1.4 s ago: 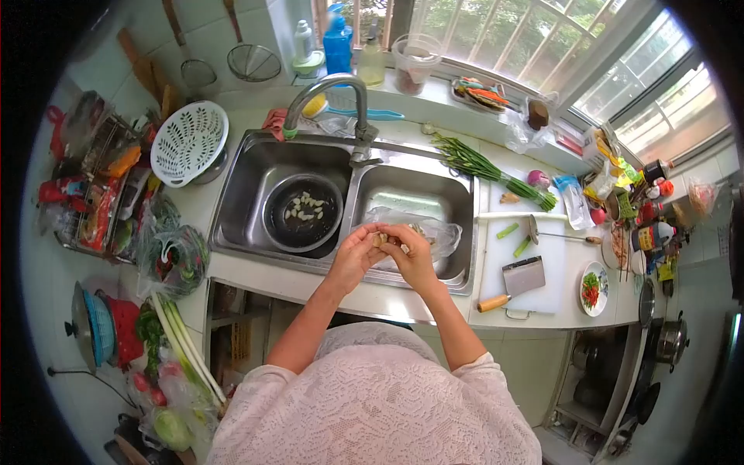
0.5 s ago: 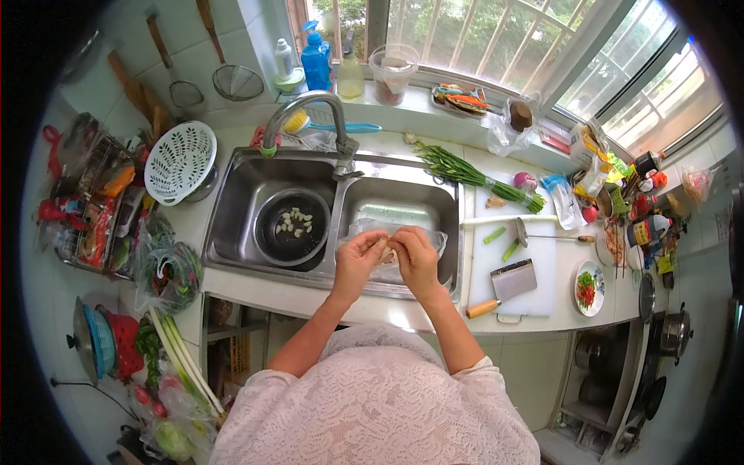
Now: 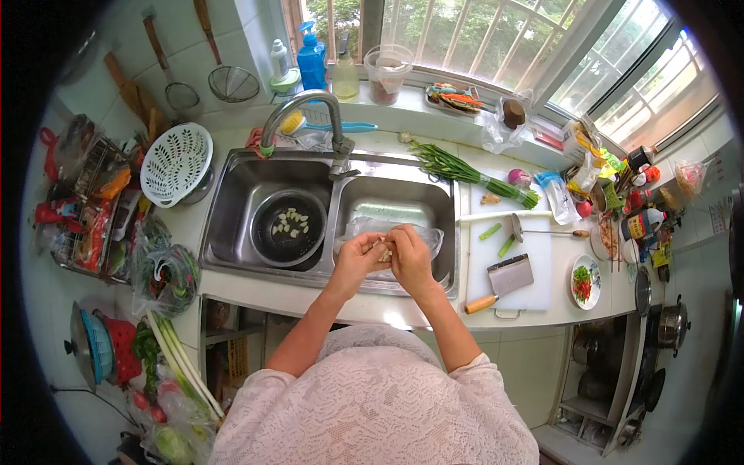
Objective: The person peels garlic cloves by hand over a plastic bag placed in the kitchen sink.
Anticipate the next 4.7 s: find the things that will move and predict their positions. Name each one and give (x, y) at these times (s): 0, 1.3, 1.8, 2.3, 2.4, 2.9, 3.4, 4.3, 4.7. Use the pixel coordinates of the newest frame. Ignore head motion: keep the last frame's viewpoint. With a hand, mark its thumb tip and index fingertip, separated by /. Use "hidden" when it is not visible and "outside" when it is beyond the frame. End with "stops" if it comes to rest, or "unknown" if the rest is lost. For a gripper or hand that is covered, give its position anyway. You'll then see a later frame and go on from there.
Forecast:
garlic clove: (385, 241) (365, 231) (370, 231) (375, 234) (375, 234) (351, 226) (364, 229) (370, 242) (369, 246)
left hand: (382, 242)/(387, 236) (362, 230)/(366, 224) (371, 238)/(374, 222) (374, 240)/(379, 227) (374, 240)/(379, 230) (344, 223)/(354, 216) (363, 235)/(368, 222) (371, 247)/(372, 239) (365, 241)/(371, 238)
right hand: (390, 245)/(390, 239) (394, 233)/(392, 226) (377, 234)/(380, 232) (382, 234)/(387, 233) (382, 234)/(386, 233) (388, 233)/(392, 231) (372, 230)/(373, 225) (379, 241)/(383, 240) (379, 246)/(382, 245)

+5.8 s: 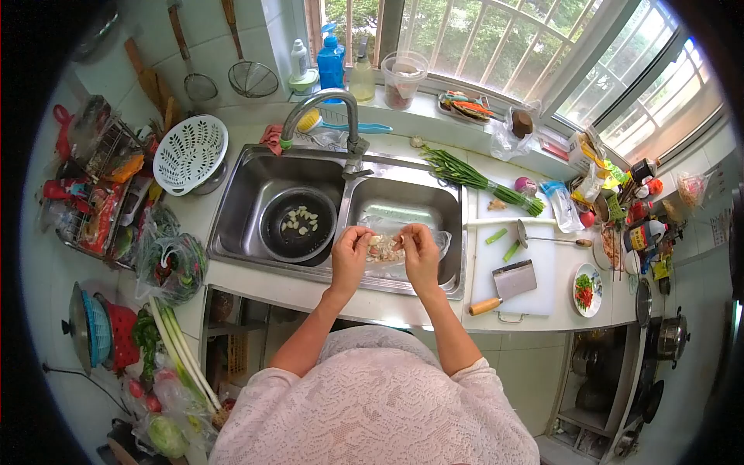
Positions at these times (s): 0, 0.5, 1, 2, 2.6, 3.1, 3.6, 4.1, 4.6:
garlic clove: (372, 241) (390, 239) (389, 244) (379, 250) (373, 249) (383, 235) (380, 236) (370, 237) (361, 231)
left hand: (369, 234)/(372, 236) (386, 243)/(385, 238) (383, 241)/(383, 245) (387, 256)/(390, 249) (376, 253)/(377, 239) (384, 242)/(387, 230) (384, 239)/(386, 234) (367, 232)/(385, 230) (352, 219)/(370, 230)
right hand: (404, 234)/(403, 232) (398, 241)/(394, 243) (399, 244)/(394, 247) (414, 229)/(409, 232) (384, 250)/(383, 248) (395, 235)/(392, 237) (392, 238)/(392, 236) (400, 227)/(398, 230) (389, 225)/(391, 223)

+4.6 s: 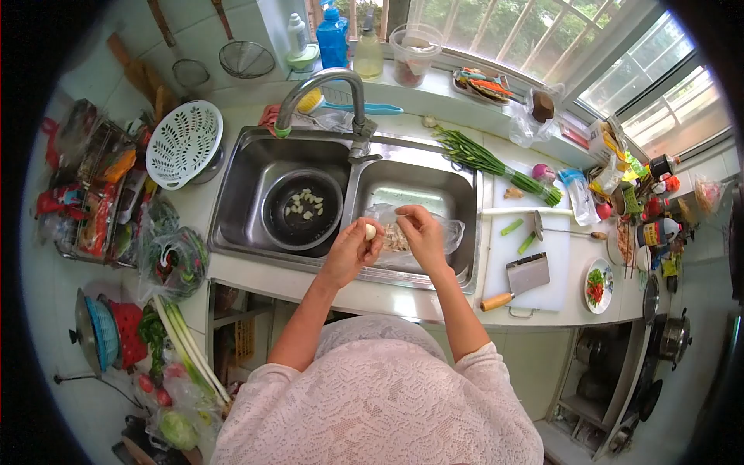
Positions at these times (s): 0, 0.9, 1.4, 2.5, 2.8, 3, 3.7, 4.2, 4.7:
garlic clove: (370, 231) (388, 238) (391, 240) (390, 239) (391, 237) (387, 234) (379, 221) (387, 226) (383, 238)
left hand: (360, 218)/(379, 230) (380, 226)/(401, 233) (386, 233)/(399, 235) (386, 236)/(398, 234) (387, 235)/(399, 233) (383, 228)/(398, 232) (371, 214)/(385, 220) (379, 223)/(392, 227) (381, 231)/(393, 232)
right hand: (400, 221)/(402, 218) (422, 217)/(426, 214) (399, 242)/(406, 236) (399, 241)/(402, 237) (400, 238)/(402, 235) (400, 237)/(404, 235) (416, 221)/(422, 217) (391, 237)/(394, 232) (411, 243)/(417, 239)

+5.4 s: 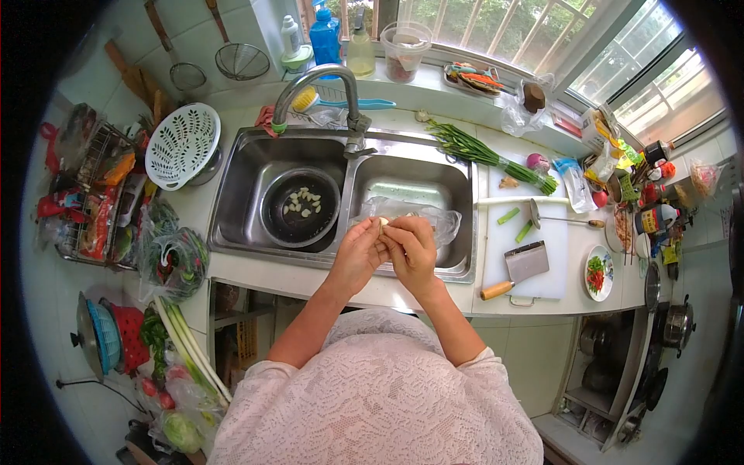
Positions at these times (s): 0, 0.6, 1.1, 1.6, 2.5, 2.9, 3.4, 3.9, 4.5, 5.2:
right hand: (386, 236)/(388, 232) (400, 233)/(402, 228) (404, 233)/(405, 228) (400, 241)/(402, 237) (418, 224)/(420, 214) (422, 229)/(426, 221) (396, 239)/(404, 234) (397, 238)/(402, 234) (402, 238)/(408, 235) (417, 239)/(423, 240)

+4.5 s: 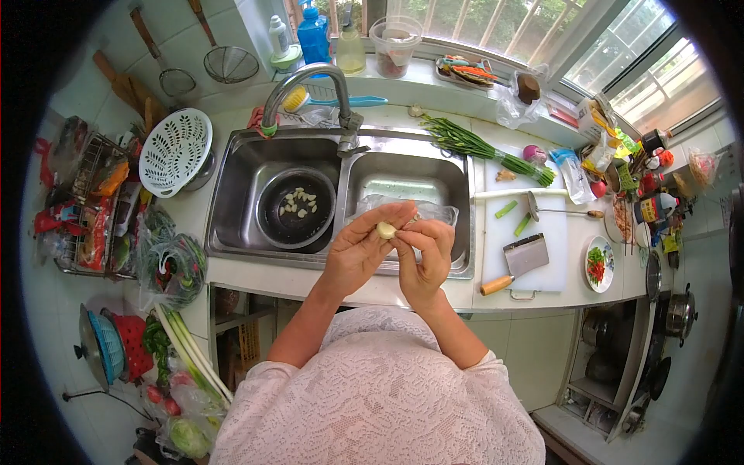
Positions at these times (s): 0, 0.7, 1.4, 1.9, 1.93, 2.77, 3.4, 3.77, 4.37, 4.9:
left hand: (378, 233)/(395, 203) (374, 235)/(381, 208) (377, 237)/(384, 208) (378, 234)/(384, 206) (379, 233)/(384, 205) (381, 236)/(387, 210) (380, 239)/(383, 217) (382, 245)/(389, 225) (370, 227)/(381, 204) (374, 231)/(383, 215)
right hand: (396, 238)/(402, 236) (412, 239)/(418, 240) (390, 240)/(394, 238) (389, 234)/(394, 233) (389, 233)/(394, 232) (391, 236)/(397, 234) (390, 239)/(397, 238) (392, 241)/(397, 241) (388, 243)/(395, 246) (387, 235)/(396, 230)

